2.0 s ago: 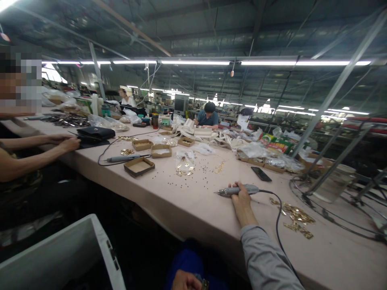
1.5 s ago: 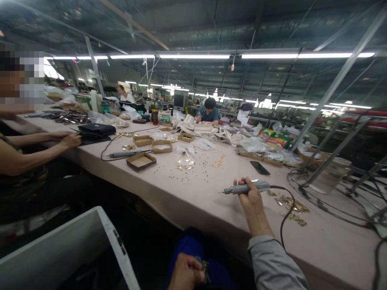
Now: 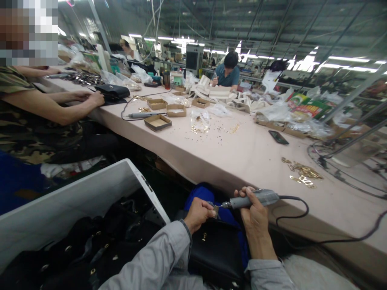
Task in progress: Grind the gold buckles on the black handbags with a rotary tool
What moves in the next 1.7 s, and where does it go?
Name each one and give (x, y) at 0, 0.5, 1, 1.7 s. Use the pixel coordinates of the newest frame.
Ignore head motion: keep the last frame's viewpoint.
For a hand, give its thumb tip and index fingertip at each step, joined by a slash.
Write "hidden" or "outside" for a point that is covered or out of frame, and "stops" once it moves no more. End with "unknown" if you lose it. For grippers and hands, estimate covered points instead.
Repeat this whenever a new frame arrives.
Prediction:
right hand: (247, 189)/(250, 189) (245, 189)/(250, 189) (245, 189)/(250, 190) (237, 190)/(241, 190)

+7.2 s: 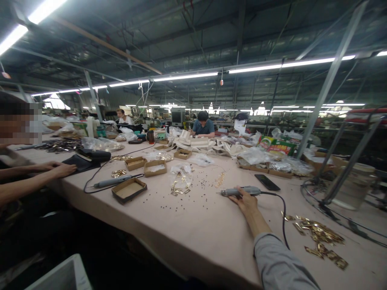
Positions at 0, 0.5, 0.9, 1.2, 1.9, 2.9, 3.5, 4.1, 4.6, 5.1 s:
grey corded rotary tool: (241, 192) (242, 191) (261, 200) outside outside outside outside outside outside outside
right hand: (237, 184)/(242, 189) (238, 185)/(243, 189) (258, 196)/(258, 195) outside/(270, 285) outside outside outside outside outside outside

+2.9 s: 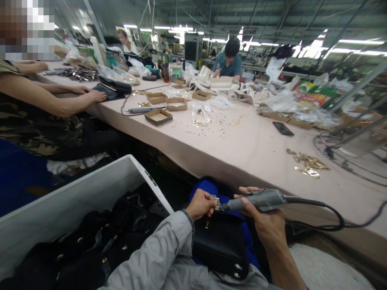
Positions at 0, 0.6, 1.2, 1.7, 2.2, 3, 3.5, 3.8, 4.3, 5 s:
grey corded rotary tool: (256, 201) (286, 204) (295, 207) (300, 211) (293, 212) (272, 207) (267, 206) (266, 206) (265, 206) (245, 200)
left hand: (217, 203)/(216, 206) (222, 207)/(217, 211) (223, 206)/(222, 207) (224, 205)/(224, 207) (224, 203)/(224, 207) stops
right hand: (244, 198)/(249, 189) (271, 196)/(277, 190) (283, 200)/(285, 193) (287, 203)/(288, 194) (282, 205)/(283, 196) (262, 201)/(264, 193) (257, 200)/(260, 193) (257, 201)/(259, 193) (253, 202)/(256, 194) (233, 203)/(232, 192)

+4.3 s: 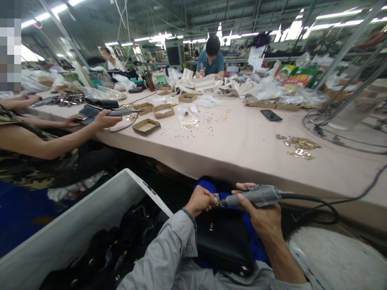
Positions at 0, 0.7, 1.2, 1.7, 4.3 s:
grey corded rotary tool: (253, 197) (231, 195) (230, 195) (231, 201) (290, 144)
left hand: (217, 201)/(215, 204) (215, 203)/(216, 206) (215, 204)/(216, 207) (219, 204)/(215, 209) (216, 133)/(220, 133)
right hand: (240, 195)/(244, 186) (220, 200)/(219, 189) (220, 205)/(218, 195) (223, 217)/(219, 199) (286, 141)/(287, 141)

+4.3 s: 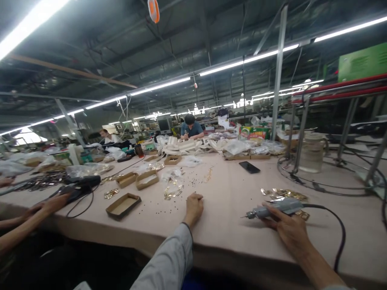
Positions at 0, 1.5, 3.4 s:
left hand: (202, 201)/(206, 202) (205, 198)/(209, 198) (188, 186)/(190, 186)
right hand: (269, 209)/(272, 205) (265, 203)/(266, 203) (265, 206)/(266, 206)

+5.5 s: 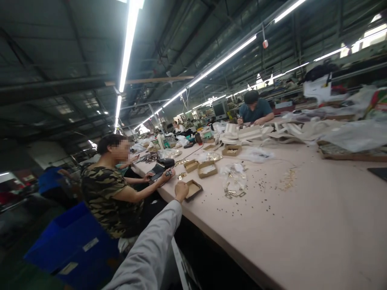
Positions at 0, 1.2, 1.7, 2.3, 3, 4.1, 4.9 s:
left hand: (191, 183)/(189, 186) (324, 225)/(303, 202) (311, 182)/(292, 173) (337, 222)/(309, 200) (316, 202)/(292, 185) (362, 234)/(322, 206) (300, 202)/(287, 188)

